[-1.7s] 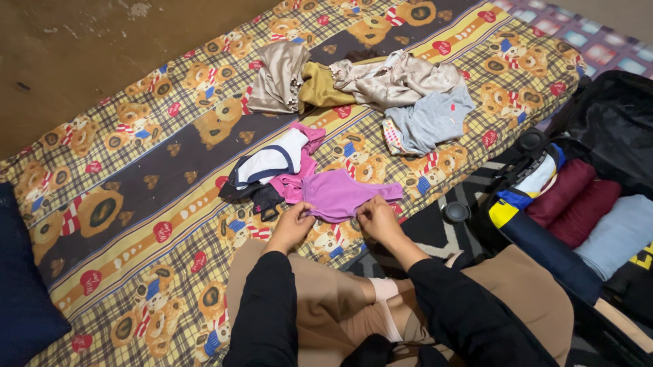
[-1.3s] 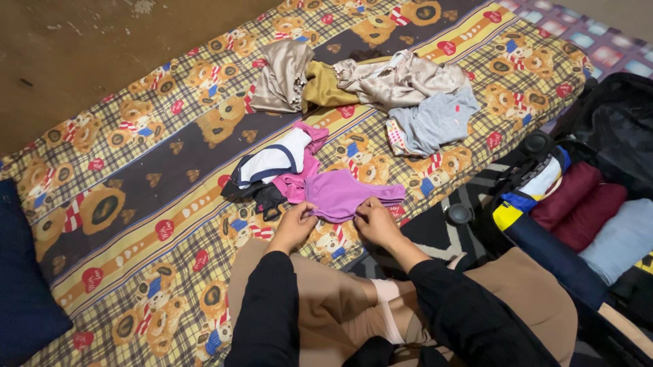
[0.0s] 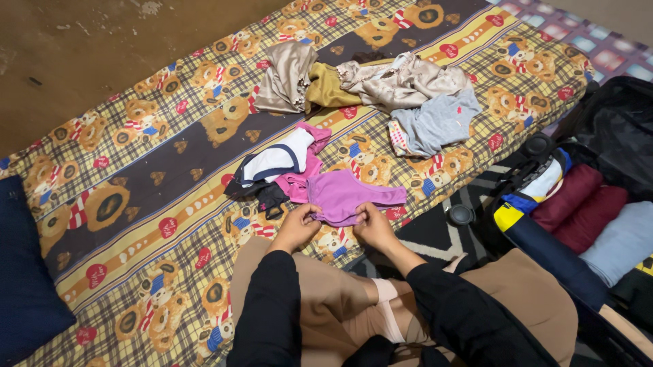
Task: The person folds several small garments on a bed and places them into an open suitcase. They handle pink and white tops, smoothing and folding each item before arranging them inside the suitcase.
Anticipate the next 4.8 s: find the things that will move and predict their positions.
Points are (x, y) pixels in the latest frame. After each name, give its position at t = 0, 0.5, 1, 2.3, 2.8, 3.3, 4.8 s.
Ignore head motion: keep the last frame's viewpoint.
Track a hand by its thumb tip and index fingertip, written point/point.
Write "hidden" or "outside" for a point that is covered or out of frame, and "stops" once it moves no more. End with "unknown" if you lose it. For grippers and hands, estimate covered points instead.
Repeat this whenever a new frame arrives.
lilac purple garment: (343, 197) (343, 198) (344, 201) (347, 197) (347, 202) (347, 199) (330, 204)
left hand: (320, 224)/(321, 214) (317, 226)/(321, 216) (321, 223)/(319, 222) (346, 216)/(346, 194) (344, 224)/(320, 186) (345, 226)/(322, 188) (319, 202)/(313, 198)
right hand: (356, 227)/(356, 214) (354, 230)/(359, 216) (358, 224)/(359, 222) (355, 225)/(358, 200) (387, 208)/(391, 188) (389, 202)/(400, 202) (337, 202)/(330, 190)

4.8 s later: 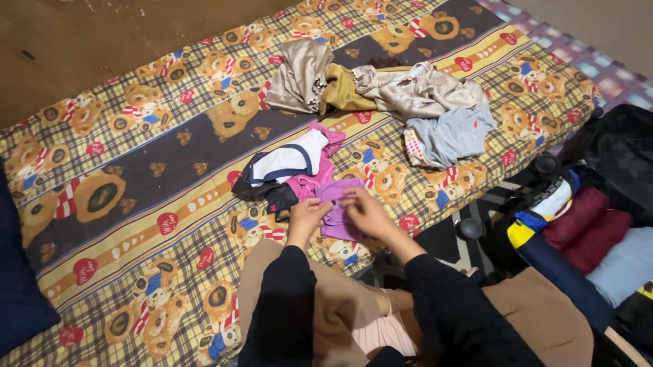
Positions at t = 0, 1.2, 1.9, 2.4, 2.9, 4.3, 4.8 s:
lilac purple garment: (342, 209) (343, 209) (346, 212) (346, 208) (351, 212) (359, 223) (357, 215)
left hand: (330, 205)/(322, 201) (326, 207)/(323, 199) (327, 213)/(324, 199) (330, 229)/(341, 218) (337, 239)/(343, 230) (342, 238)/(352, 232) (347, 246)/(348, 226)
right hand: (351, 208)/(344, 194) (363, 230)/(358, 205) (360, 196)/(357, 188) (375, 241)/(357, 225) (377, 241)/(368, 231) (390, 252)/(374, 240) (380, 228)/(376, 225)

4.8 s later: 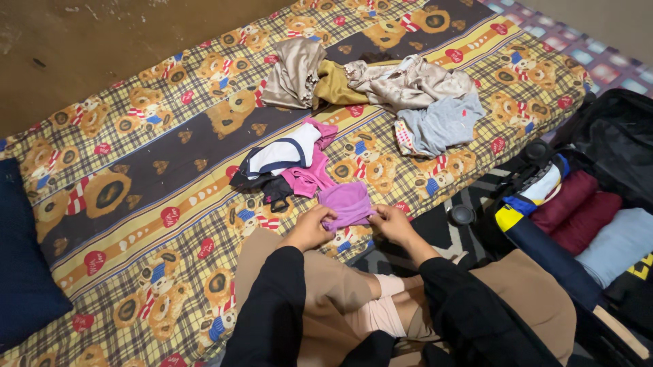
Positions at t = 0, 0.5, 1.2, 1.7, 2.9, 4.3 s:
left hand: (336, 234)/(336, 215) (333, 223)/(331, 212) (328, 216)/(323, 208) (331, 221)/(339, 220) (327, 219)/(329, 208) (326, 223)/(329, 209)

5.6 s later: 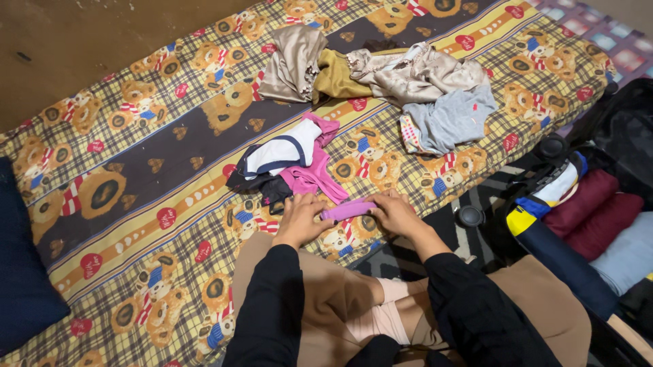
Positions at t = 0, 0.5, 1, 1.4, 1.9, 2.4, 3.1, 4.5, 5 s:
lilac purple garment: (349, 210) (349, 211) (349, 214) (354, 217) (376, 212) (530, 227) outside (633, 342) (631, 346)
left hand: (333, 225)/(327, 208) (331, 219)/(327, 211) (332, 225)/(327, 219) (340, 235)/(335, 225) (352, 214)/(351, 211) (472, 208)/(480, 198) (618, 310)/(628, 310) (595, 318)/(605, 313) (603, 326)/(600, 317)
right hand: (370, 211)/(366, 204) (369, 208)/(366, 198) (365, 211)/(372, 202) (369, 210)/(374, 204) (401, 206)/(403, 202) (553, 241)/(555, 234) outside (641, 351)/(635, 345) (627, 362)/(620, 351)

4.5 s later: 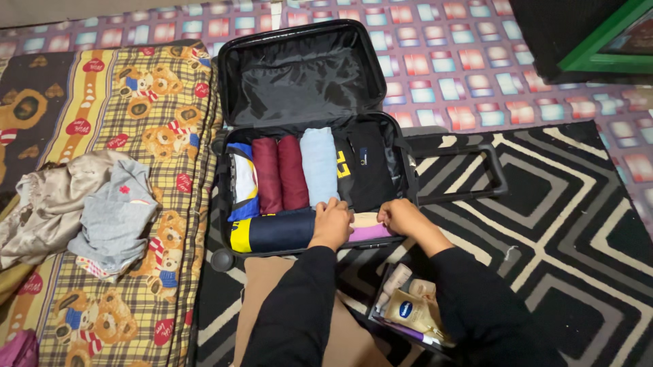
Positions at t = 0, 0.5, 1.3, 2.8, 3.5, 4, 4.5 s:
lilac purple garment: (368, 232) (373, 232) (371, 231) (357, 272) stops
pink crop top: (18, 351) (18, 351) (18, 351) outside outside outside (129, 332)
left hand: (350, 232)/(351, 223) (358, 231)/(353, 227) (357, 232)/(354, 224) outside outside outside outside
right hand: (386, 218)/(382, 218) (391, 228)/(383, 226) (388, 222)/(380, 219) (136, 346)/(134, 342) outside (125, 332)/(125, 325) (167, 267)/(153, 258)

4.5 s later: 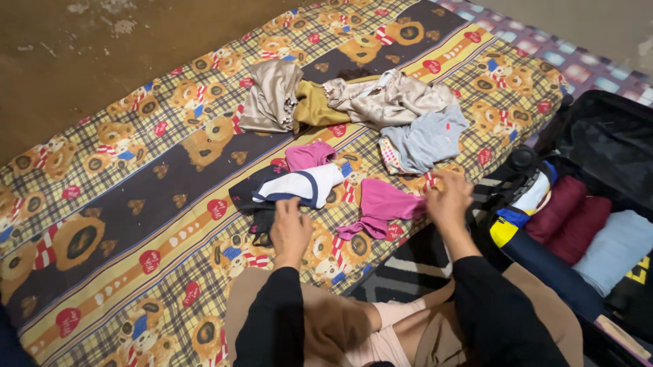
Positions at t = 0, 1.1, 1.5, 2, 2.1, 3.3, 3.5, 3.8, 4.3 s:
left hand: (304, 214)/(297, 201) (352, 234)/(346, 225) (364, 225)/(358, 219) (362, 225)/(357, 221) (361, 224)/(356, 220) (353, 230)/(351, 228) (356, 234)/(356, 227) (354, 229)/(355, 225) (351, 223)/(348, 221)
right hand: (434, 192)/(434, 179) (418, 225)/(413, 217) (389, 223)/(386, 214) (385, 218)/(385, 216) (388, 217)/(388, 217) (386, 222)/(384, 217) (372, 223)/(369, 216) (368, 222)/(367, 214) (401, 194)/(402, 191)

